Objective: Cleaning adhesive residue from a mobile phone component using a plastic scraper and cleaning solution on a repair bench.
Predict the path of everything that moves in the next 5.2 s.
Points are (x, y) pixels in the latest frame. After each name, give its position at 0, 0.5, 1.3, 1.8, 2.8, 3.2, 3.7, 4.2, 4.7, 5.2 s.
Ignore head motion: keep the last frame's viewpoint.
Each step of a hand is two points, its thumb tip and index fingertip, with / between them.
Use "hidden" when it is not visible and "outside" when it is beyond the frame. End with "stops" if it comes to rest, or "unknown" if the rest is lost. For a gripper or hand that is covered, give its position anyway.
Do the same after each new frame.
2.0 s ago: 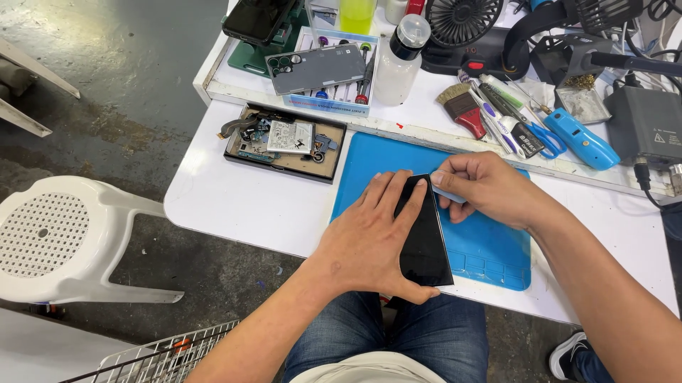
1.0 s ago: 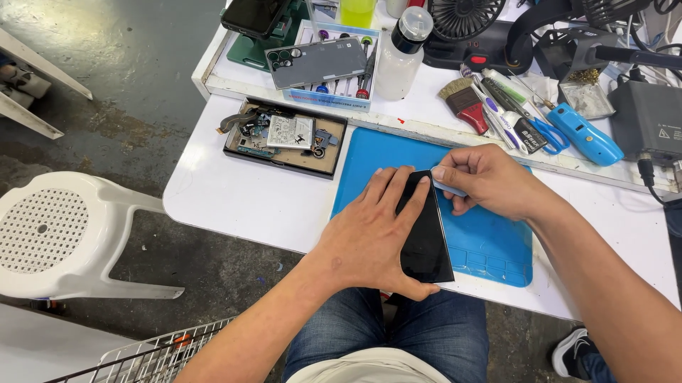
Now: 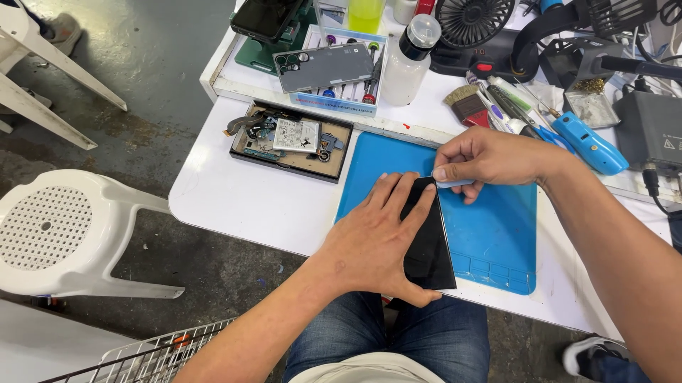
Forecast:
pale blue plastic scraper: (453, 182) (452, 190) (453, 195) (449, 188) (453, 194) (453, 199) (452, 201) (454, 200) (451, 192) (453, 185)
right hand: (435, 178)/(444, 191) (434, 180)/(440, 196) (438, 181)/(439, 197) (432, 177)/(443, 195) (435, 181)/(436, 198) (436, 186)/(441, 205) (437, 188)/(439, 207) (445, 187)/(446, 205) (437, 179)/(442, 198) (439, 175)/(441, 193)

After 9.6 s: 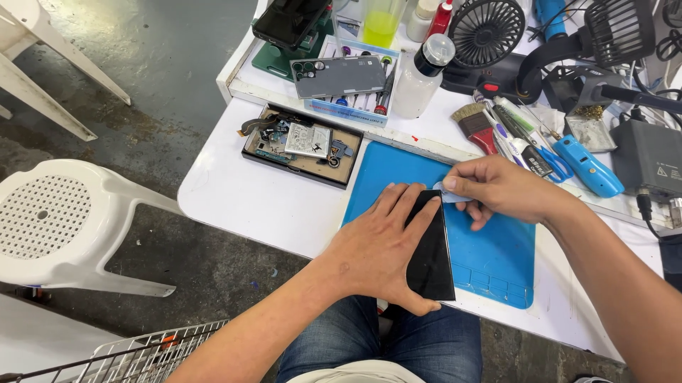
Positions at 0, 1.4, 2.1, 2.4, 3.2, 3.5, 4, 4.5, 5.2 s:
black phone screen assembly: (427, 247) (424, 247) (425, 247) (424, 247) (423, 248) (438, 229) (450, 216) stops
pale blue plastic scraper: (453, 194) (451, 195) (452, 196) (448, 193) (446, 193) (483, 192) (504, 236) (495, 248) (495, 248)
left hand: (437, 311)/(436, 200) (433, 311)/(440, 209) (434, 311)/(439, 209) (433, 311)/(439, 209) (431, 312)/(440, 209) (449, 296)/(446, 182) (471, 238)/(465, 170) (482, 253)/(492, 194) (476, 250)/(489, 194)
right hand: (441, 186)/(448, 204) (440, 188)/(450, 207) (442, 192)/(445, 209) (439, 189)/(443, 206) (436, 188)/(447, 206) (478, 183)/(480, 203) (508, 228)/(498, 242) (511, 172)/(519, 170) (433, 62)/(434, 21)

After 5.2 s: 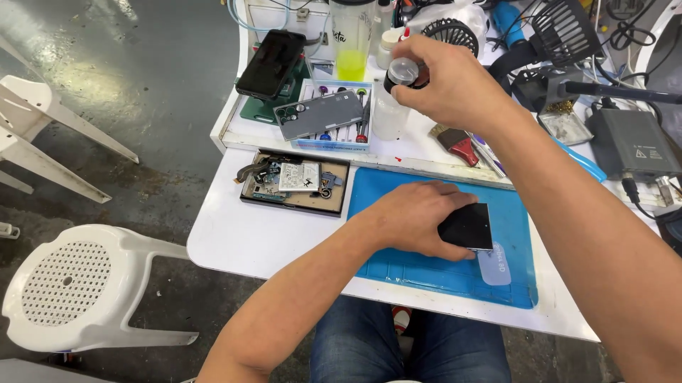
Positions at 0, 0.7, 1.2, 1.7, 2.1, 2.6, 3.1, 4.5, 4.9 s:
pale blue plastic scraper: (493, 265) (493, 265) (493, 265) (493, 265) (493, 265) (493, 265) (493, 265) (493, 265) (491, 238)
black and clear pump cap with tube: (402, 77) (527, 76) (583, 211) (568, 217) (556, 224) (553, 227) (549, 230) (410, 79) (409, 87)
left hand: (472, 259)/(476, 203) (467, 249)/(462, 202) (468, 246)/(460, 196) (467, 248)/(461, 195) (467, 248)/(461, 196) (466, 248)/(460, 196) (466, 248)/(460, 195) (463, 246)/(459, 194) (469, 241)/(464, 183)
right hand: (399, 94)/(395, 58) (529, 84)/(535, 59) (580, 219)/(593, 189) (563, 229)/(578, 195) (545, 237)/(560, 201) (544, 244)/(561, 203) (537, 246)/(552, 206) (418, 97)/(436, 60) (497, 237)/(487, 245)

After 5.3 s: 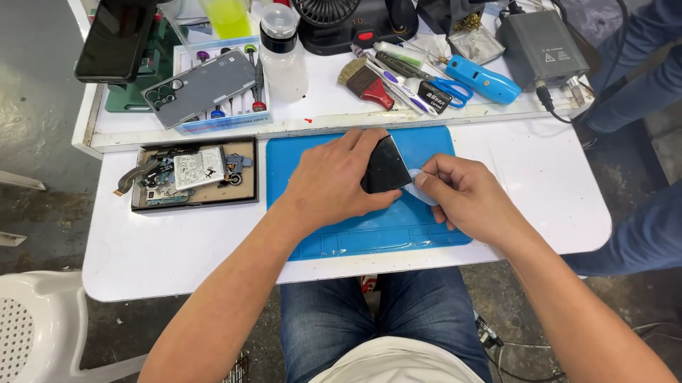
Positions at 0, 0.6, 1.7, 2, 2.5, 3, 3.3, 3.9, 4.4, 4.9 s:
black phone screen assembly: (367, 173) (361, 176) (361, 175) (362, 172) (376, 180) (376, 184) (375, 185) (377, 194) stops
pale blue plastic scraper: (422, 187) (417, 188) (429, 196) (430, 177) (426, 167) (425, 167) (425, 168) (432, 179) (438, 201) (436, 213)
left hand: (396, 194)/(383, 132) (397, 197)/(386, 138) (397, 196)/(385, 135) (397, 194)/(387, 127) (412, 161)/(390, 104) (419, 171)/(390, 114) (417, 175)/(389, 118) (406, 202)/(402, 140) (407, 210)/(391, 149) (411, 210)/(401, 151)
right hand: (424, 180)/(416, 192) (420, 185)/(415, 200) (426, 187)/(422, 203) (435, 169)/(427, 182) (419, 154)/(415, 165) (417, 153)/(415, 165) (418, 157)/(414, 169) (419, 170)/(417, 185) (436, 190)/(431, 206) (433, 197)/(429, 215)

